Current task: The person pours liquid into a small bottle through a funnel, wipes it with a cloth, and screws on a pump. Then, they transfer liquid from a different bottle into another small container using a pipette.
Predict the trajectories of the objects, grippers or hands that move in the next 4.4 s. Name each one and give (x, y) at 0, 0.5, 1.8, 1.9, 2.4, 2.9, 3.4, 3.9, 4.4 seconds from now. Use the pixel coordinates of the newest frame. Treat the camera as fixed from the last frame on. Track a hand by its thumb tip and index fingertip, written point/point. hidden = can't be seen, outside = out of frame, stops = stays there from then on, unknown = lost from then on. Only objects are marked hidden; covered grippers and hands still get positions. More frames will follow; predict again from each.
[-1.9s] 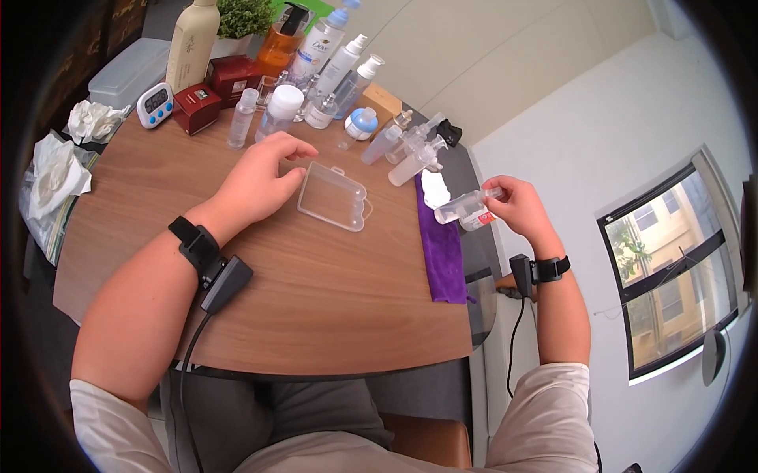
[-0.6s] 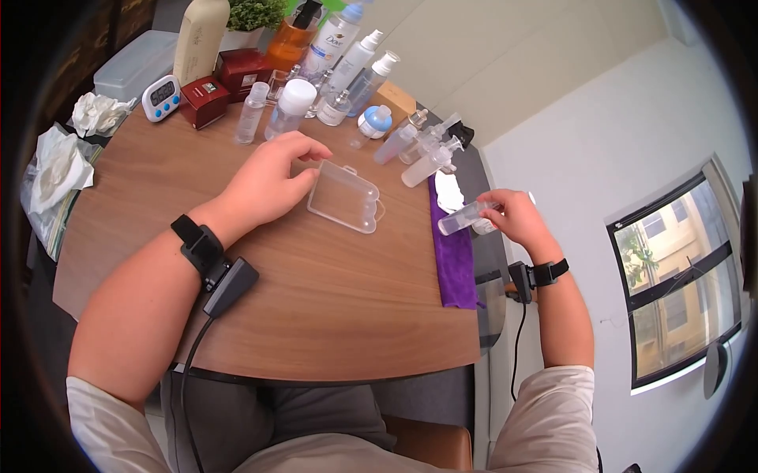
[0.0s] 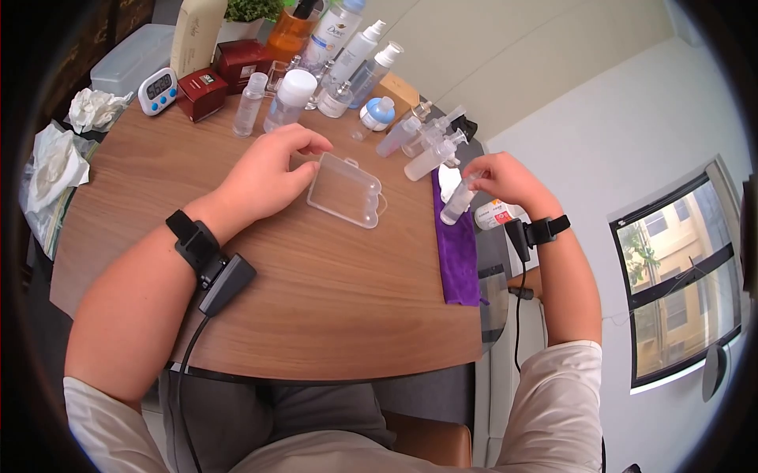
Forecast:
clear spray bottle with teal label: (459, 199) (473, 211) (472, 247) (472, 248) (477, 253) (505, 283) (506, 280) (498, 278) (496, 278)
right hand: (473, 186)/(467, 178) (493, 207)/(493, 200) (494, 244)/(489, 229) (493, 247)/(489, 232) (504, 253)/(500, 239) (524, 286)/(521, 274) (522, 284)/(519, 271) (521, 279)/(512, 269) (517, 279)/(513, 266)

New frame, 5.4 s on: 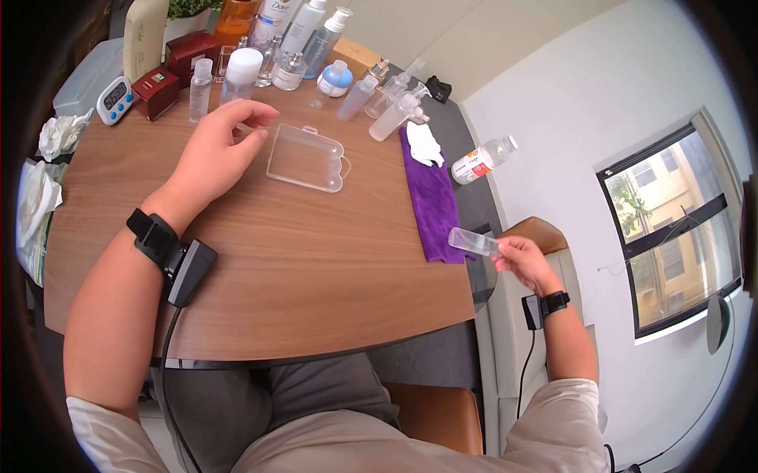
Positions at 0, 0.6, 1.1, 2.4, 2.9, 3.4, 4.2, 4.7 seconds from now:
clear spray bottle with teal label: (477, 244) (475, 243) (476, 246) (469, 229) (484, 229) (475, 231) stops
right hand: (500, 244)/(494, 245) (495, 247)/(487, 248) (493, 267)/(495, 264) (483, 203)/(477, 204) (506, 220)/(504, 216) (494, 228)/(496, 208) (495, 230)/(490, 213) (499, 235)/(494, 218)

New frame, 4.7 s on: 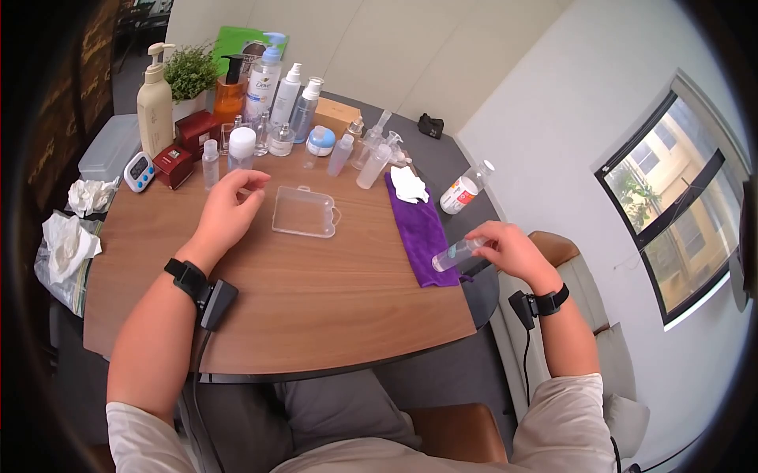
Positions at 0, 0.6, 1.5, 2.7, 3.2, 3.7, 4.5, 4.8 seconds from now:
clear spray bottle with teal label: (458, 252) (464, 255) (453, 232) (365, 170) (365, 170) (365, 170) (372, 174) (363, 167)
left hand: (259, 194)/(264, 180) (258, 193)/(264, 180) (266, 190)/(265, 196) (270, 194)/(267, 199) (261, 191)/(259, 196) (281, 189)/(276, 194) (380, 153)/(380, 146) (374, 148)/(366, 137)
right hand: (478, 252)/(470, 237) (486, 248)/(479, 235) (471, 232)/(464, 219) (396, 140)/(397, 137) (382, 174)/(388, 203) (384, 186)/(388, 213) (364, 209)/(364, 221) (363, 209)/(364, 221)

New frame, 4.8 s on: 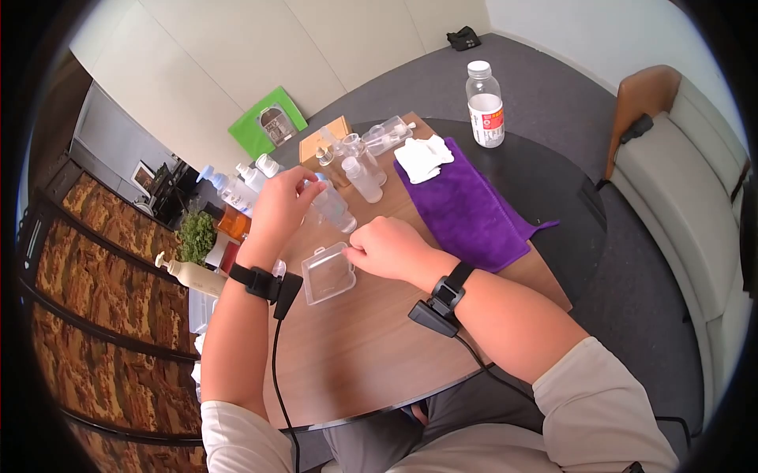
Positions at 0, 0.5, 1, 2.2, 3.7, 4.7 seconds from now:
clear spray bottle with teal label: (333, 207) (317, 211) (314, 214) (284, 222) stops
small clear capped bottle: hidden hidden hidden hidden (253, 286) (269, 285)
left hand: (321, 187)/(311, 182) (300, 193)/(295, 190) (295, 196)/(291, 189) (266, 211)/(259, 211) (259, 287)/(250, 281) (262, 285)/(258, 266)

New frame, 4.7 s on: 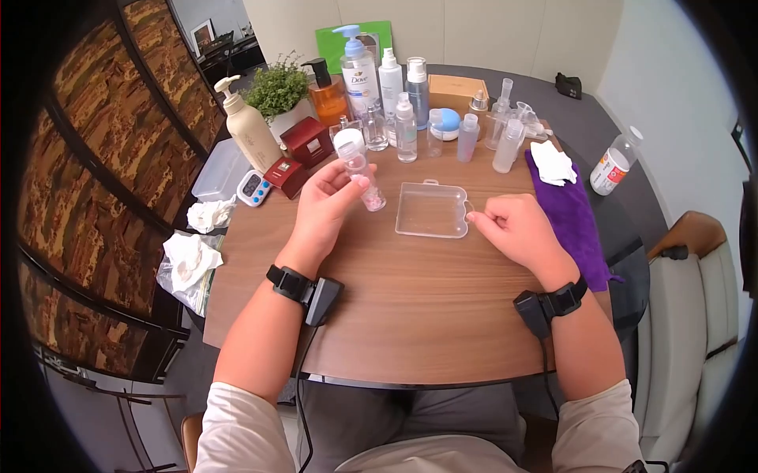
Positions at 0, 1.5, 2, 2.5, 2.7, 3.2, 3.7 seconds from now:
left hand: (364, 181)/(364, 158) (332, 167)/(333, 185) (400, 225)/(391, 230) (404, 233)/(400, 229) (403, 233)/(397, 231) (398, 228)/(374, 239) (396, 230)/(374, 241)
right hand: (472, 217)/(499, 228) (474, 212)/(496, 222) (476, 216)/(479, 211) (476, 218)/(474, 207) (476, 217)/(475, 206) (481, 197)/(482, 181) (465, 125)/(459, 107)

